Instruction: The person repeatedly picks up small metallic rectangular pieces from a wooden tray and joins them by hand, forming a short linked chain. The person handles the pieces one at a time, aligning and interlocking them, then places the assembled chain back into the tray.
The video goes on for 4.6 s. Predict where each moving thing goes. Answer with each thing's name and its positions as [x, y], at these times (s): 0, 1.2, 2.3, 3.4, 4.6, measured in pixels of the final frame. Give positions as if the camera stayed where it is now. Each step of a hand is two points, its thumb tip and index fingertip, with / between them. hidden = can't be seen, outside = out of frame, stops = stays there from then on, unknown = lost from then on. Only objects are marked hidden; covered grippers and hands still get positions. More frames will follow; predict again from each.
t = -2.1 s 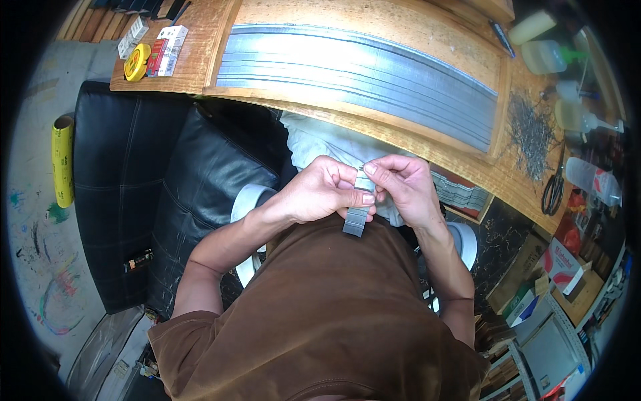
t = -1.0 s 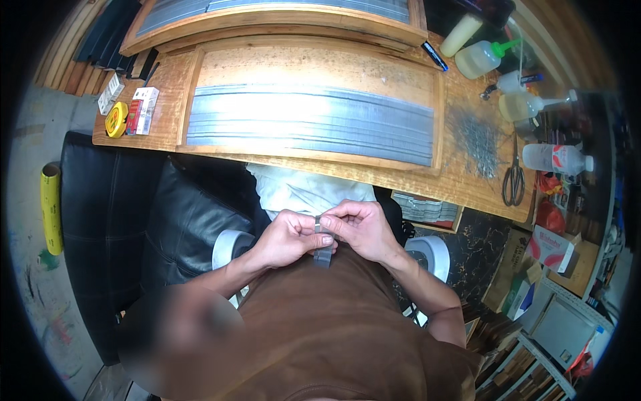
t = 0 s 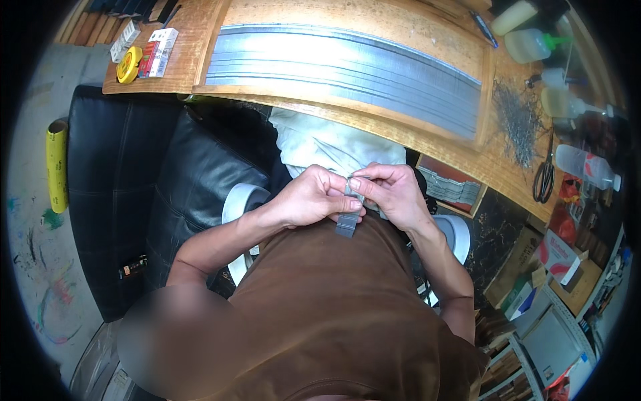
stack of small metal strips: [350, 210] [349, 217] [362, 208] hidden [359, 172]
left hand: [360, 202]/[364, 204] [358, 208]/[364, 210] [443, 169]/[444, 153] [374, 135]/[383, 129] [366, 171]/[371, 172]
right hand: [353, 184]/[348, 180] [352, 191]/[348, 188] [363, 186]/[360, 178] [375, 138]/[374, 121] [366, 155]/[357, 156]

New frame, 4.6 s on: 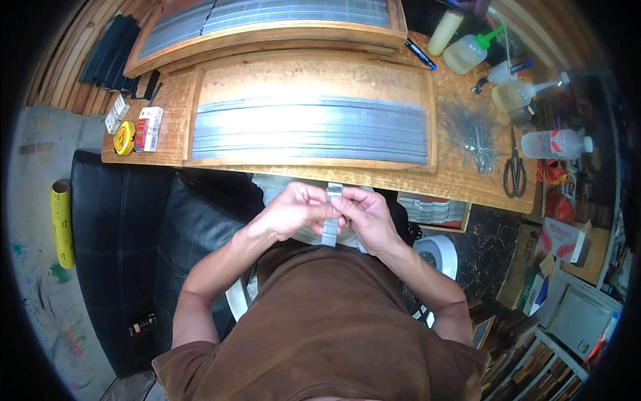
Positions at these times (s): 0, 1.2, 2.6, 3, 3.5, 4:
stack of small metal strips: [332, 216] [324, 244] hidden hidden hidden hidden
left hand: [338, 214]/[343, 214] [336, 230]/[334, 234] [319, 229]/[318, 227] [320, 231]/[321, 228] [319, 231]/[320, 226] [321, 231]/[322, 222]
right hand: [334, 200]/[328, 202] [325, 209]/[327, 209] [312, 228]/[309, 218] stops

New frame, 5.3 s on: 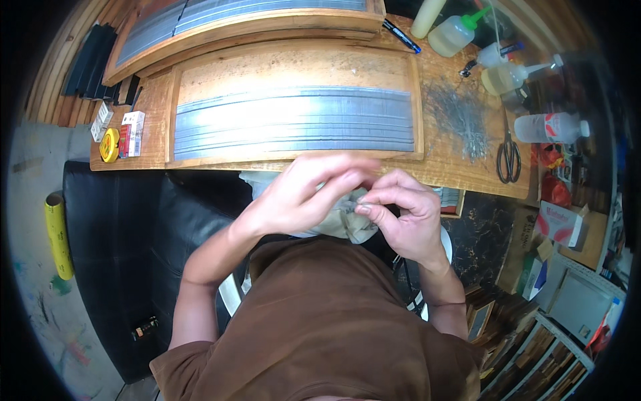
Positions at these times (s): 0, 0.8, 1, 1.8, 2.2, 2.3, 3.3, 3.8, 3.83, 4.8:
left hand: [360, 175]/[377, 160] [308, 203]/[314, 195] [312, 218]/[313, 217] [303, 221]/[305, 215] [301, 222]/[303, 216] [302, 222]/[304, 218] [305, 225]/[306, 223] [300, 224]/[304, 221] stops
right hand: [357, 209]/[358, 202] [304, 204]/[303, 193] [301, 209]/[301, 201] [295, 220]/[293, 208] [295, 223]/[292, 211] [295, 223]/[292, 212] [297, 224]/[295, 216] stops

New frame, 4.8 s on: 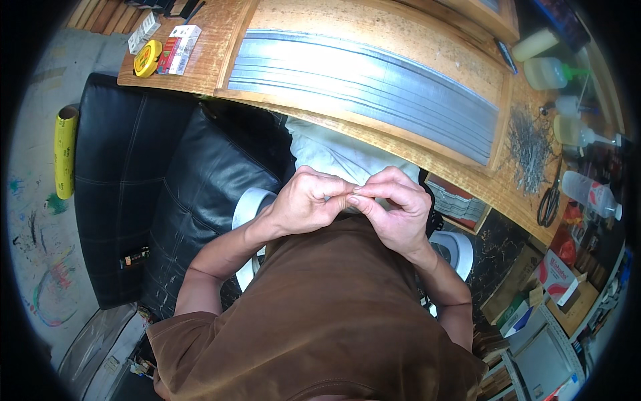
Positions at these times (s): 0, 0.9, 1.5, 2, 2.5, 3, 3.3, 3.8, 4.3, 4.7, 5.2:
stack of small metal strips: hidden hidden hidden [357, 180] [361, 182] [377, 185] [407, 164] [379, 190] [377, 188] [371, 181] [368, 205]
left hand: [350, 197]/[360, 194] [362, 197]/[368, 187] [384, 203]/[395, 192] [357, 188]/[353, 189] [370, 185]/[372, 181] [382, 187]/[387, 177] [368, 158]/[381, 154] [388, 156]/[394, 162] [388, 185]/[388, 188] [381, 180]/[379, 185] [381, 201]/[377, 208]
right hand: [349, 200]/[357, 191] [361, 190]/[366, 186] [413, 204]/[416, 197] [363, 203]/[374, 186] [358, 221]/[354, 213] [366, 214]/[360, 209] [386, 199]/[381, 195] [362, 217]/[359, 213] [361, 217]/[356, 212] [365, 215]/[367, 212] [385, 192]/[381, 189]

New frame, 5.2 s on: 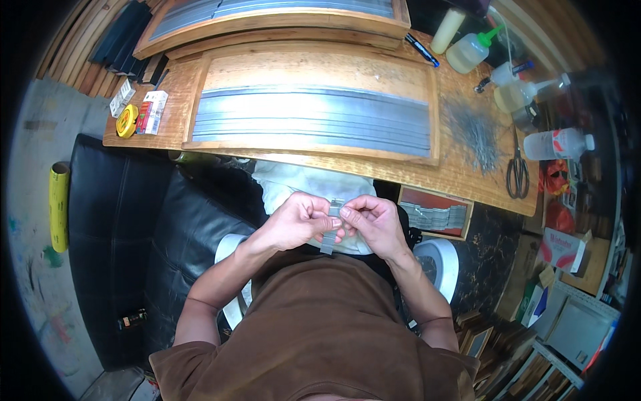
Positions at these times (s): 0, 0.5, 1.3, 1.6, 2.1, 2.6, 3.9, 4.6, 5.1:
stack of small metal strips: [330, 227] [329, 226] [327, 221] [327, 223] [327, 224] [328, 227] [319, 205] [306, 191] [311, 200]
thin metal wire: hidden hidden [344, 194] [342, 198] [345, 201] [338, 202] [333, 208] [327, 203] hidden
left hand: [340, 220]/[339, 228] [337, 218]/[338, 225] [335, 216]/[343, 201] [335, 215]/[344, 197] [335, 219]/[345, 199] [336, 222]/[341, 213] [320, 200]/[319, 187] [306, 186]/[304, 173] [313, 195]/[316, 184]
right hand: [344, 211]/[340, 211] [343, 209]/[340, 211] [353, 201]/[349, 201] [353, 205]/[352, 195] [352, 203]/[353, 196] [344, 208]/[346, 204] [340, 210]/[343, 207] [338, 216]/[336, 204] [329, 233]/[327, 216]

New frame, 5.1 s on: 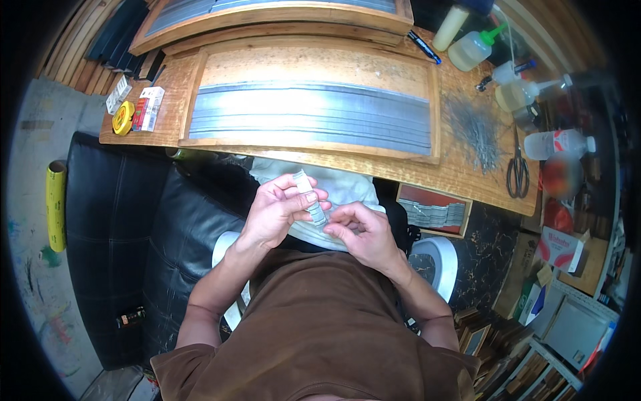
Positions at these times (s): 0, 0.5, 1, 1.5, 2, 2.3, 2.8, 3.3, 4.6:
stack of small metal strips: [309, 197] [335, 202] [329, 202] hidden hidden hidden [332, 205] [327, 226] [327, 211]
left hand: [312, 193]/[315, 181] [340, 198]/[345, 195] [338, 200]/[341, 202] [329, 164]/[336, 164] [342, 190]/[345, 187] [340, 220]/[346, 220] [340, 197]/[342, 201] [335, 213]/[339, 214] [334, 204]/[338, 205]
right hand: [328, 232]/[326, 214] [326, 241]/[323, 231] [339, 225]/[342, 223] [336, 168]/[331, 152] [337, 180]/[339, 169] [334, 205]/[335, 201] [336, 185]/[330, 187] [327, 196]/[322, 197] [328, 188]/[322, 188]

